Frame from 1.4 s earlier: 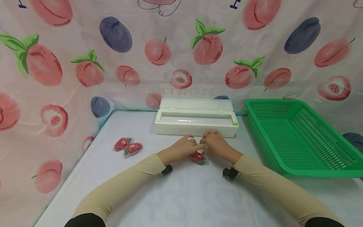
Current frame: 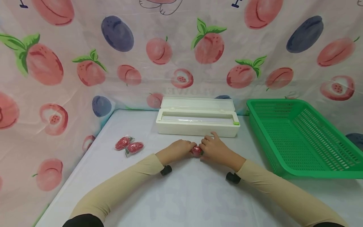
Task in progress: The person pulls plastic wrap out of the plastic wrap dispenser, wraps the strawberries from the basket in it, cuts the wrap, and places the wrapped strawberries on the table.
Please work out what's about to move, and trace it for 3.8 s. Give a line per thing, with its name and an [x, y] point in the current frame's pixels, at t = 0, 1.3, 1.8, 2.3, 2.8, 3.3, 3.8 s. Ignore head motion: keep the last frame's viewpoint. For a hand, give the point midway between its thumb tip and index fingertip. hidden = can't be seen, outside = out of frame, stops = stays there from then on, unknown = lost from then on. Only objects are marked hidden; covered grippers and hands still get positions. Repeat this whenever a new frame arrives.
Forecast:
red strawberry in plastic wrap: [197, 151] [191, 144] [189, 143] [188, 143] [189, 139] [183, 138] [166, 143]
left hand: [194, 150] [185, 144] [183, 141] [182, 144] [185, 140] [180, 140] [164, 143]
right hand: [202, 153] [195, 144] [192, 143] [190, 142] [190, 140] [186, 140] [174, 144]

